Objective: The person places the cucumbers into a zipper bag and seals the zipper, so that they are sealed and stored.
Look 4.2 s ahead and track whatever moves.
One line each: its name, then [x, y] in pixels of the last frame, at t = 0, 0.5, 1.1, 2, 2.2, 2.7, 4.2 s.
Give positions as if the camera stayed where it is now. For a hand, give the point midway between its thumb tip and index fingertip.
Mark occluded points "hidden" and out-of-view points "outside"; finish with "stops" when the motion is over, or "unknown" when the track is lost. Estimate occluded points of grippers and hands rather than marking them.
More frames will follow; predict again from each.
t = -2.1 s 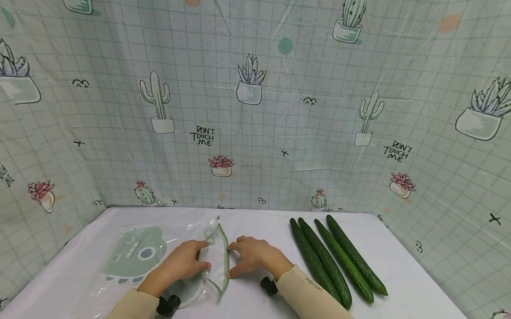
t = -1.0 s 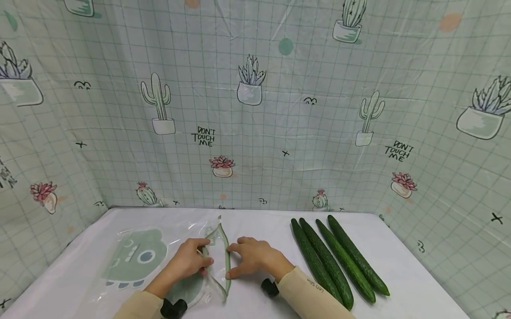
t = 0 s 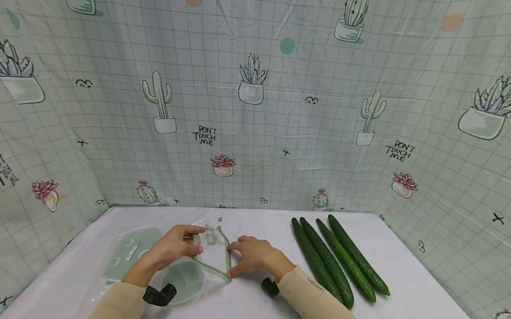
long dark green cucumber: [313, 261] [313, 261] [313, 261] [313, 261] [314, 263] [313, 264] [291, 271]
left hand: [208, 237] [213, 241] [214, 243] [214, 245] stops
right hand: [230, 259] [224, 254] [264, 250] [304, 257] [304, 261] [302, 264] [290, 273]

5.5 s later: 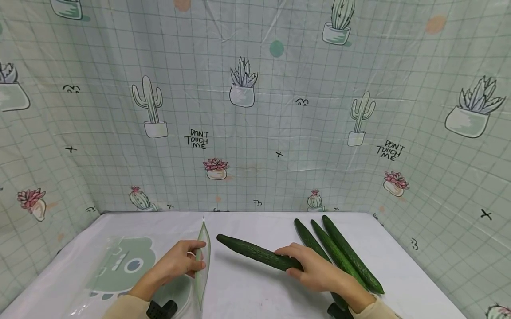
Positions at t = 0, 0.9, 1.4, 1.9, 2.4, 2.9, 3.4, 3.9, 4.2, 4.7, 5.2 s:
long dark green cucumber: [269, 259] [266, 269] [254, 286] [228, 284] [204, 281] [201, 281] [202, 280] [182, 279] [175, 279] [169, 282] [158, 283]
left hand: [209, 253] [211, 253] [211, 250] [210, 247] [208, 245] [208, 247] [208, 247] [209, 242] stops
right hand: [281, 261] [279, 270] [271, 285] [248, 282] [224, 280] [237, 280] [243, 277] [225, 274] [217, 273] [217, 279] [209, 280]

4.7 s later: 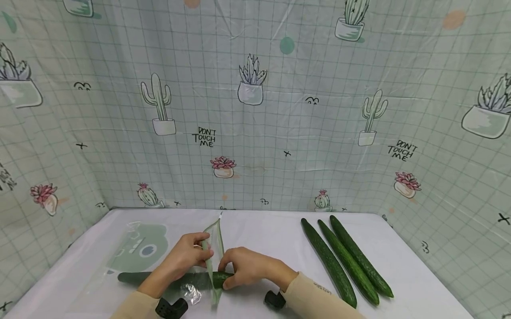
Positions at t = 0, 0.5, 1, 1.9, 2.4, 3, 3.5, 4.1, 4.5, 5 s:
long dark green cucumber: [176, 279] [166, 281] [164, 280] [152, 281] stops
right hand: [224, 278] [215, 278] [220, 278] [216, 277] [215, 276] [214, 274] [254, 269] [304, 254] [321, 257] [325, 262]

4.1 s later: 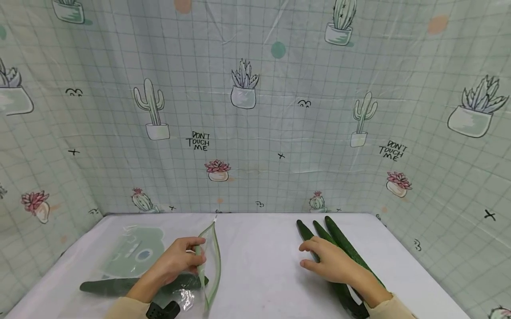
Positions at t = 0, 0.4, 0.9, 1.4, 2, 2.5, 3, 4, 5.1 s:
long dark green cucumber: [326, 263] [326, 263] [326, 264] [324, 264] [308, 262] [290, 265] [285, 263] [240, 266] [202, 269]
right hand: [299, 255] [316, 258] [320, 262] [318, 262] [309, 262] [304, 266] [302, 265] [263, 264] [222, 267]

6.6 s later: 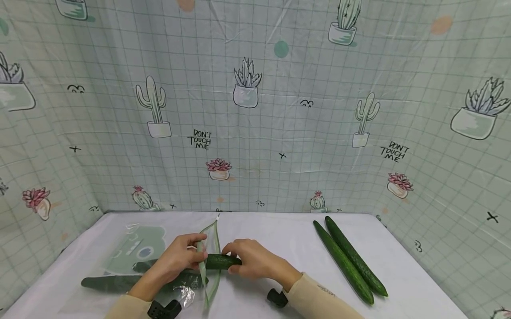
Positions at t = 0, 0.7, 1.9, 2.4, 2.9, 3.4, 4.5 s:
long dark green cucumber: [188, 264] [170, 265] [160, 267] [153, 268] [149, 269] stops
right hand: [228, 260] [213, 260] [215, 264] [211, 263] [213, 264] [210, 263] [267, 257]

